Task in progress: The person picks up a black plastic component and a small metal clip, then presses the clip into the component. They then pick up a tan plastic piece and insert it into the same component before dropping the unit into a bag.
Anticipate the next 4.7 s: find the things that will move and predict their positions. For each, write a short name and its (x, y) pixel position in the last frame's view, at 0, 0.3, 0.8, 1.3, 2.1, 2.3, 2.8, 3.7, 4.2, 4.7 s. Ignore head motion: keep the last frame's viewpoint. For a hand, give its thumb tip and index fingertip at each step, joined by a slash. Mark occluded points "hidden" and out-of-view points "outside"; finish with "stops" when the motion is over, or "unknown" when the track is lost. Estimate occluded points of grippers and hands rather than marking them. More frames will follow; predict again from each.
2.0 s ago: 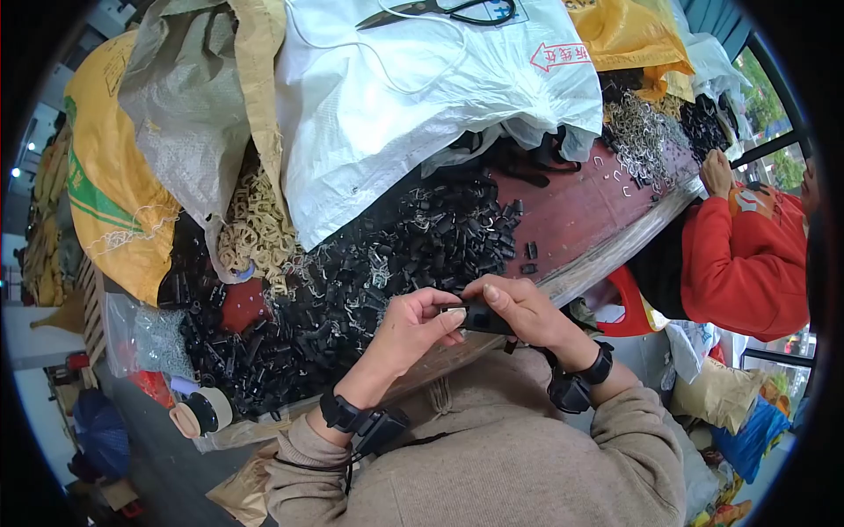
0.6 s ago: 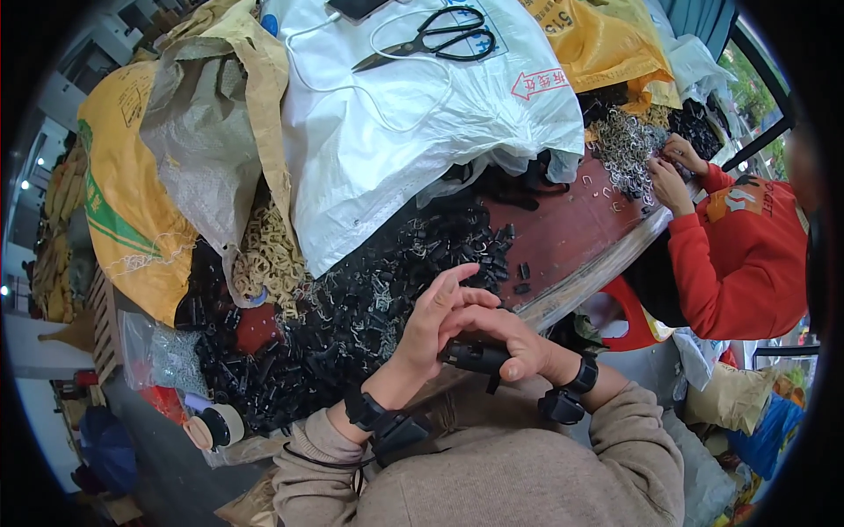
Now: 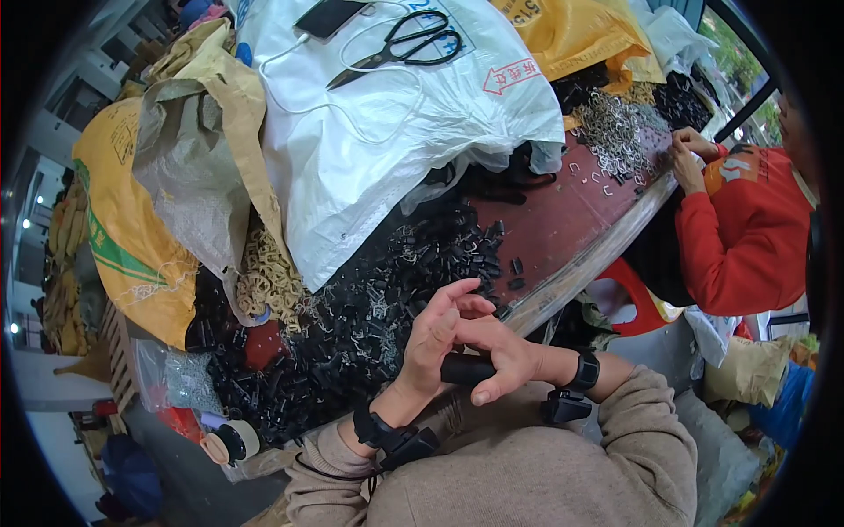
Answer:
black handheld device: (467, 369) (543, 351) hidden hidden hidden hidden hidden hidden hidden hidden
left hand: (449, 310)/(479, 282) (474, 317)/(478, 287) (485, 349)/(486, 327) (465, 355)/(466, 326) (283, 309)/(274, 295) (284, 296)/(269, 283) (281, 302)/(266, 291) (289, 272)/(274, 248) (219, 303)/(216, 295) (226, 303)/(224, 287)
right hand: (473, 403)/(443, 355) (549, 349)/(521, 338) (536, 287)/(547, 260) (480, 280)/(481, 260) (476, 294)/(479, 276) (484, 288)/(485, 273) (488, 283)/(488, 271) (491, 279)/(494, 273) (490, 282)/(494, 275) (485, 287)/(487, 276)

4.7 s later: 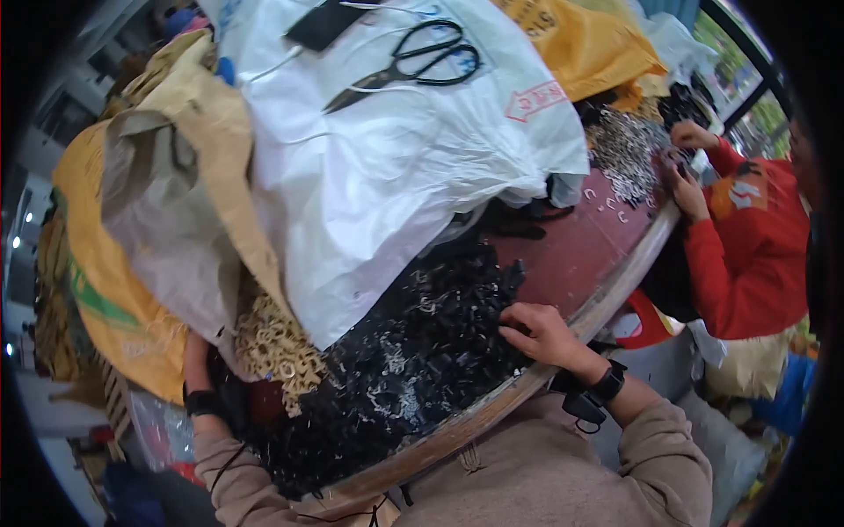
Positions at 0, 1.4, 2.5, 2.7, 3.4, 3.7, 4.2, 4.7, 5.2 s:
small purple plastic piece: hidden hidden hidden hidden hidden hidden (214, 356) (493, 352) (497, 357)
left hand: (228, 335)/(226, 318) (222, 315)/(218, 302) (284, 376)/(277, 363) (277, 372)/(273, 361) (286, 362)/(284, 352) (274, 363)/(274, 357) (205, 361)/(208, 359) (491, 368)/(488, 364) (487, 373)/(485, 371)
right hand: (510, 327)/(512, 316) (506, 326)/(508, 315) (509, 324)/(511, 313) (509, 318)/(512, 310) (505, 324)/(509, 313) (498, 326)/(501, 314) (498, 334)/(500, 319) (516, 338)/(516, 314) (513, 364)/(511, 361)

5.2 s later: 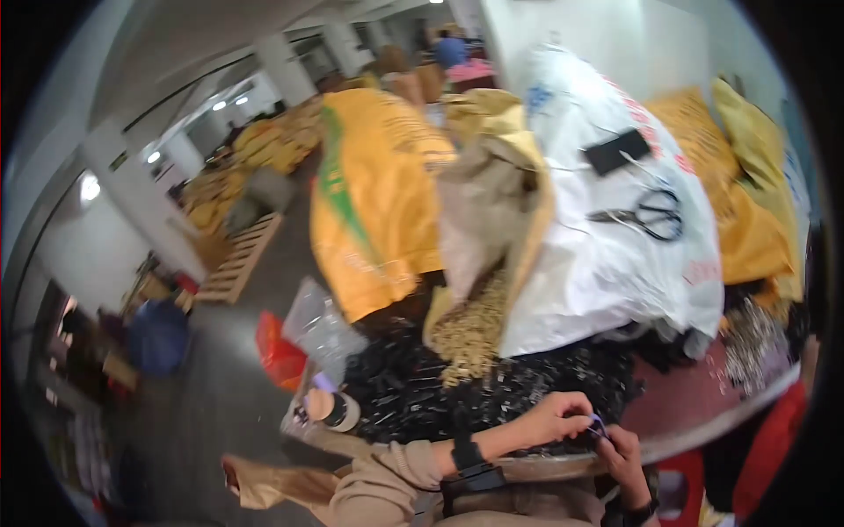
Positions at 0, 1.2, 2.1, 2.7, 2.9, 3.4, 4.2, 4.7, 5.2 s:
black plastic component: hidden (597, 429) (599, 425) (606, 432) (603, 433) (598, 433) (588, 434) (316, 446) (295, 418)
small purple plastic piece: (596, 424) (612, 429) (617, 422) (620, 429) (618, 428) (611, 429) (601, 433) (338, 432) (304, 408)
left hand: (590, 423)/(588, 424) (601, 433)/(614, 424) (604, 432)/(613, 424) (611, 437)/(624, 426) (608, 436)/(619, 426) (602, 434)/(610, 427) (598, 438)/(605, 429) (338, 438)/(334, 431) (306, 415)/(294, 407)
right hand: (599, 441)/(597, 440) (608, 436)/(591, 438) (613, 432)/(600, 423) (610, 436)/(597, 418) (610, 433)/(598, 417) (608, 432)/(596, 413) (612, 431)/(601, 427) (641, 419)/(634, 412) (654, 424)/(646, 418)

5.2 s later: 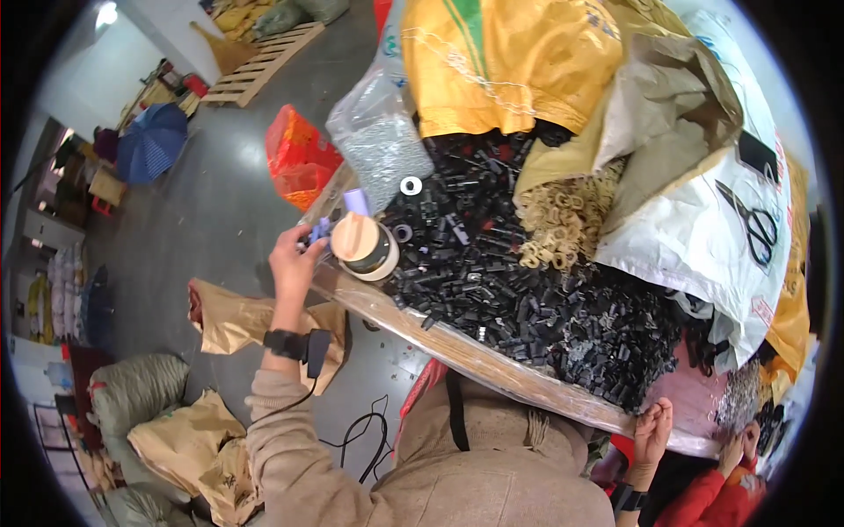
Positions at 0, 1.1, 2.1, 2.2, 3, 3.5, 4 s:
black plastic component: (302, 244) (327, 321) (407, 329) (419, 328) (499, 364) (580, 367) (584, 347)
left hand: (318, 242)/(305, 228) (318, 271)/(319, 268) (407, 275)/(413, 278) (420, 276)/(425, 278) (514, 330)/(515, 333) (595, 345)/(599, 347) (602, 313)/(603, 338)
right hand: (668, 411)/(663, 399) outside outside outside (566, 486)/(570, 489) (639, 415)/(646, 413) (656, 352)/(660, 352)

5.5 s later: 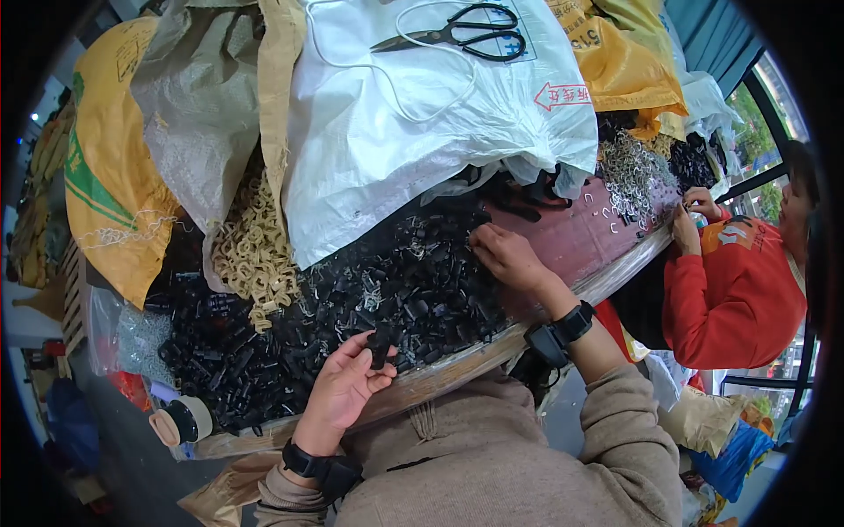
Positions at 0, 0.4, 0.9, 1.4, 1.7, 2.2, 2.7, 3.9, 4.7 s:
black plastic component: (381, 344) (390, 334) (392, 330) (362, 333) (358, 328) (351, 319) (359, 343) (354, 346) (357, 335)
left hand: (363, 350)/(377, 333) (374, 343)/(386, 323) (382, 336)/(392, 321) (378, 336)/(369, 321) (373, 325)/(373, 305) (365, 317)/(361, 312) (385, 333)/(377, 328) (381, 338)/(370, 314) (375, 328)/(365, 315)
right hand: (480, 247)/(482, 242) (480, 249)/(480, 241) (474, 246)/(474, 238) (477, 244)/(478, 235) (474, 243)/(475, 234) (460, 278)/(461, 270) (397, 338)/(400, 337) (387, 345)/(392, 351) (391, 343)/(395, 344)

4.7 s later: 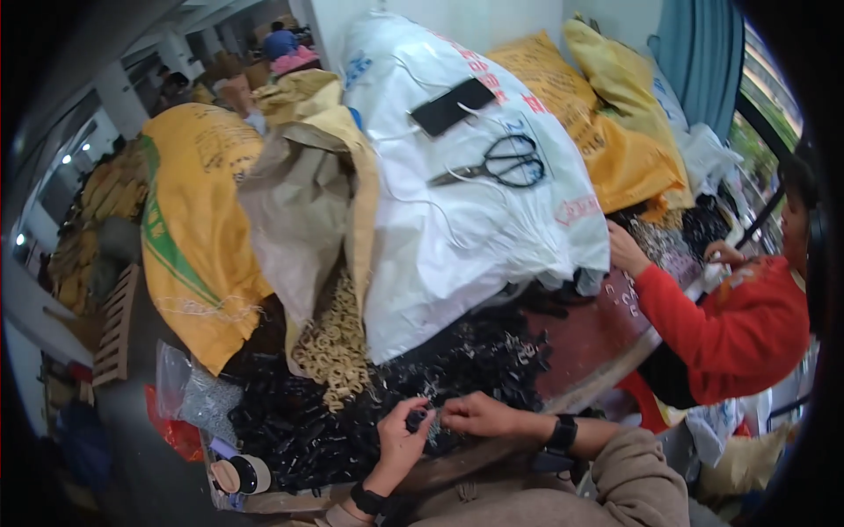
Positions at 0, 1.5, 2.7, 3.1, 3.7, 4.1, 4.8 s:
black plastic component: (415, 419) (432, 409) (451, 434) (411, 429) (343, 433) (349, 431) (359, 427)
small metal clip: (439, 412) hidden hidden (411, 445) hidden hidden hidden
left hand: (431, 413)/(423, 404) (428, 405)/(435, 393) (449, 439)/(463, 434) (404, 440)/(418, 432) (335, 444)/(348, 432) unknown
right hand: (443, 425)/(447, 426) (464, 407)/(467, 406) (461, 444)/(462, 441) (418, 441)/(418, 437) (372, 410)/(369, 403) (371, 401)/(370, 397) (391, 393)/(394, 387)

